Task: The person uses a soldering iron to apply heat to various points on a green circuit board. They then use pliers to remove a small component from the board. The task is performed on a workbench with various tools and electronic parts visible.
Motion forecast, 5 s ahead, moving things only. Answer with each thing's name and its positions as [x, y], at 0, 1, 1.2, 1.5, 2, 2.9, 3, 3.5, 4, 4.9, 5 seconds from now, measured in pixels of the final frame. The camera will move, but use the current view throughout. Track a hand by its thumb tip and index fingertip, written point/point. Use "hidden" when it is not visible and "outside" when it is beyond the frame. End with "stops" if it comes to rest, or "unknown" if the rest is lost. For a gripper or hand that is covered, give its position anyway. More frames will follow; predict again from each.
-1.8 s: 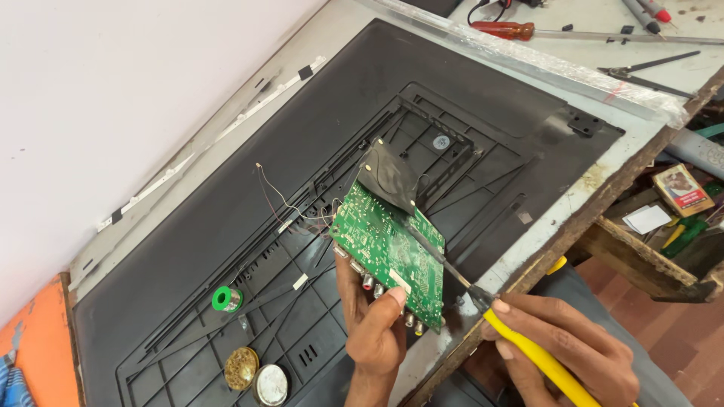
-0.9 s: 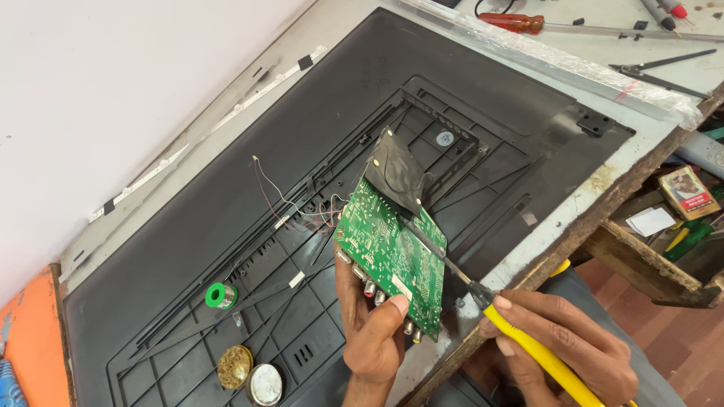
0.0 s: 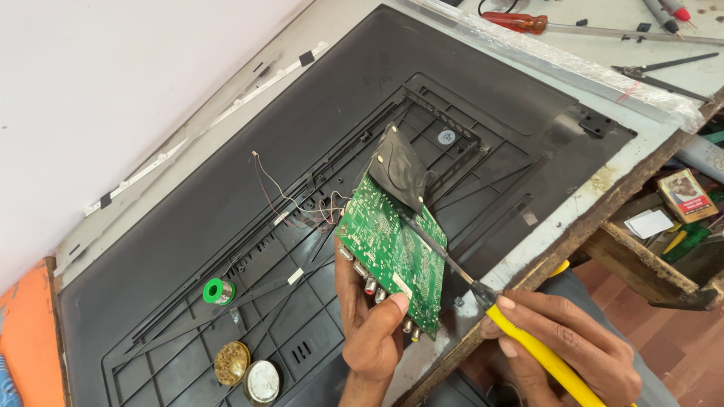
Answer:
yellow soldering iron: [500, 317] [508, 293] [509, 295] [517, 303] [520, 299] [524, 304] [523, 303] [521, 304] [523, 307] [529, 305] [529, 304]
left hand: [396, 304]/[363, 214] [399, 295]/[348, 217] [406, 286]/[343, 220] [409, 287]/[373, 220] [407, 292]/[383, 229] [414, 291]/[384, 224] [414, 291]/[384, 222] [413, 294]/[384, 221] [419, 291]/[382, 219] [417, 285]/[399, 244] [417, 283]/[401, 250]
right hand: [505, 326]/[503, 301] [522, 308]/[512, 278] [523, 307]/[513, 277] [522, 311]/[522, 282] [526, 314]/[526, 281] [526, 324]/[521, 281] [524, 327]/[518, 281] [524, 329]/[518, 283] [525, 326]/[522, 282] [529, 321]/[527, 283] [531, 316]/[527, 279]

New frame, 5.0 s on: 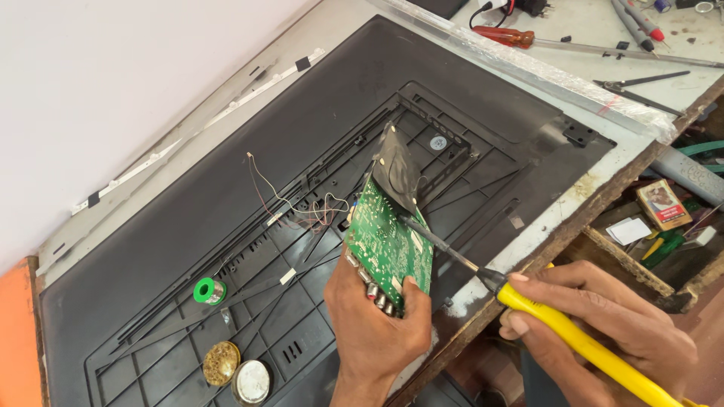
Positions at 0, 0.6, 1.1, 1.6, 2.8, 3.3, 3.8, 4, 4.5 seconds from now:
green circuit board: [389, 230] [386, 231] [382, 230] [383, 229] [343, 209] [345, 205] [335, 216] [337, 215] [331, 219]
yellow soldering iron: [517, 302] [513, 304] [513, 303] [526, 286] outside outside hidden hidden hidden
left hand: [410, 281]/[395, 248] [407, 281]/[392, 257] [405, 280]/[390, 258] [404, 279]/[388, 257] [401, 230]/[377, 198] [489, 269]/[480, 232] [564, 358]/[559, 317] [575, 364]/[571, 322] [406, 267]/[382, 234]
right hand: [519, 314]/[515, 278] [516, 317]/[514, 281] [521, 312]/[518, 282] [537, 293]/[525, 264] outside outside outside outside [700, 154]/[693, 146]

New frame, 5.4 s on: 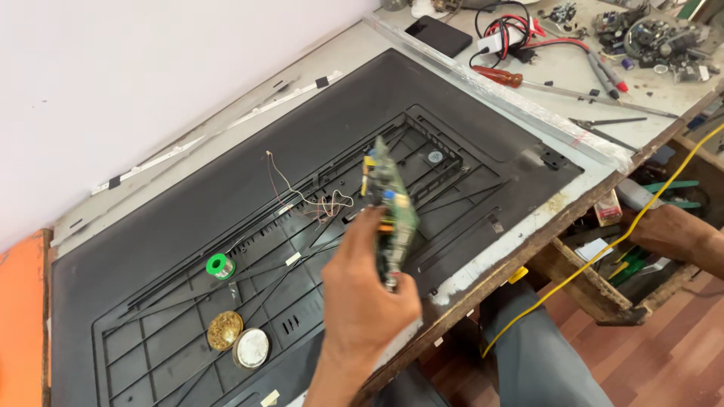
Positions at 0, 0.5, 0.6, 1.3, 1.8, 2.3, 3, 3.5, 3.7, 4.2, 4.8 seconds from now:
green circuit board: [390, 209] [417, 233] [417, 235] [416, 224] [408, 225] [409, 223] [413, 228] stops
red-handled pliers: hidden hidden hidden [684, 203] [699, 187] [711, 213] [703, 227] [500, 299] [514, 327] [507, 352] [518, 319]
left hand: [396, 269]/[377, 210] [448, 304]/[436, 244] [448, 298]/[438, 246] [467, 291]/[442, 269] [458, 282]/[437, 262] [459, 280]/[440, 258] [483, 305]/[468, 263] [463, 304]/[463, 282] [466, 320]/[477, 310] [468, 343]/[468, 259] [418, 264]/[380, 215]
right hand: [629, 225]/[624, 221] [656, 236]/[651, 230] [657, 238]/[653, 232] [702, 188]/[711, 188] outside outside outside [555, 307]/[554, 296] [535, 377]/[510, 309] outside/[503, 330] [527, 327]/[515, 319]

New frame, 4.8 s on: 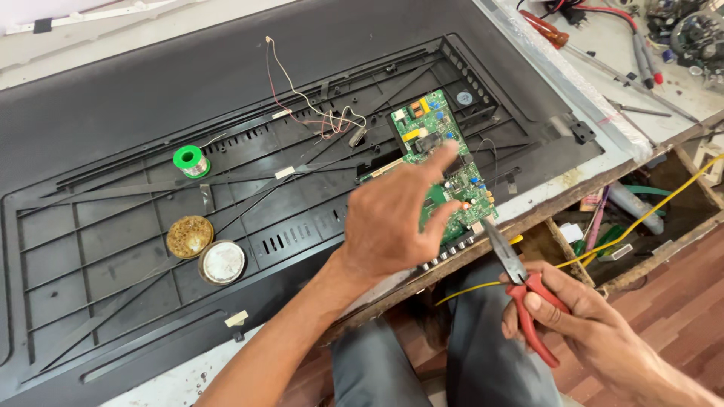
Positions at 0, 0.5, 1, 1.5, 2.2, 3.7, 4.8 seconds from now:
red-handled pliers: [521, 285] [536, 243] [560, 218] [559, 218] [518, 182] [514, 175] [512, 172]
left hand: [460, 211]/[450, 143] [447, 208]/[409, 130] [441, 199]/[399, 130] stops
right hand: [534, 294]/[515, 285] [549, 253]/[529, 248] [550, 264]/[559, 240] [561, 253]/[551, 238] [551, 200]/[546, 172] [535, 189]/[553, 170] [538, 190]/[558, 166]

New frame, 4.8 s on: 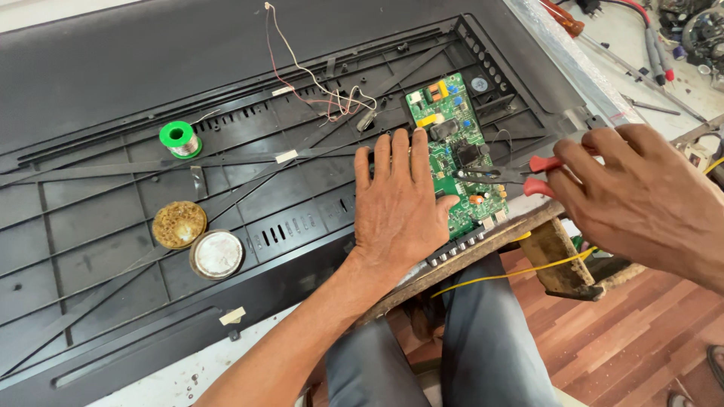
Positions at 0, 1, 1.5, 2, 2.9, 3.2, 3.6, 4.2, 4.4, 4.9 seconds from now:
red-handled pliers: [528, 175] [520, 158] [520, 156] [522, 157] [521, 159] [521, 160] [521, 164] [521, 166] [521, 167] [511, 163]
right hand: [556, 196]/[577, 172] [555, 162]/[550, 114] [561, 164]/[541, 122] [535, 167]/[549, 115] [557, 156]/[552, 124] [557, 164]/[550, 125] [556, 173]/[557, 135] [564, 185]/[592, 159] [563, 186]/[596, 159] [537, 180]/[560, 156]

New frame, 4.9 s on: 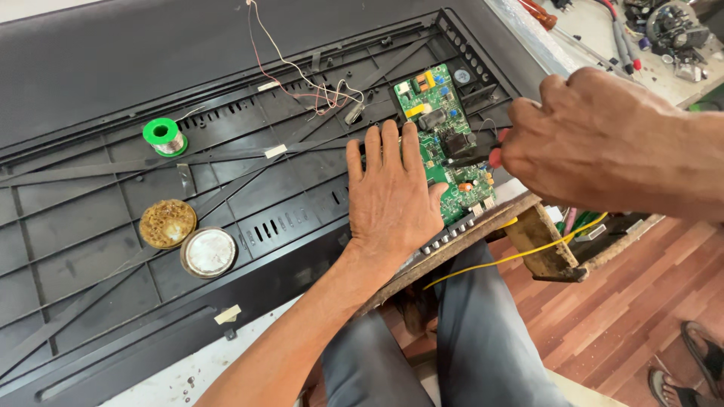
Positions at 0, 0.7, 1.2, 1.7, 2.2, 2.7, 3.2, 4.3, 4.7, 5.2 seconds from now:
red-handled pliers: [494, 149] [488, 149] [493, 141] [515, 145] [514, 187] [552, 181] [524, 181] stops
right hand: [520, 163]/[540, 140] [544, 142]/[560, 136] [534, 147]/[564, 140] [578, 163]/[534, 165] [552, 214]/[520, 201] [586, 209]/[577, 184] [553, 211]/[555, 180] [544, 207]/[562, 189] stops

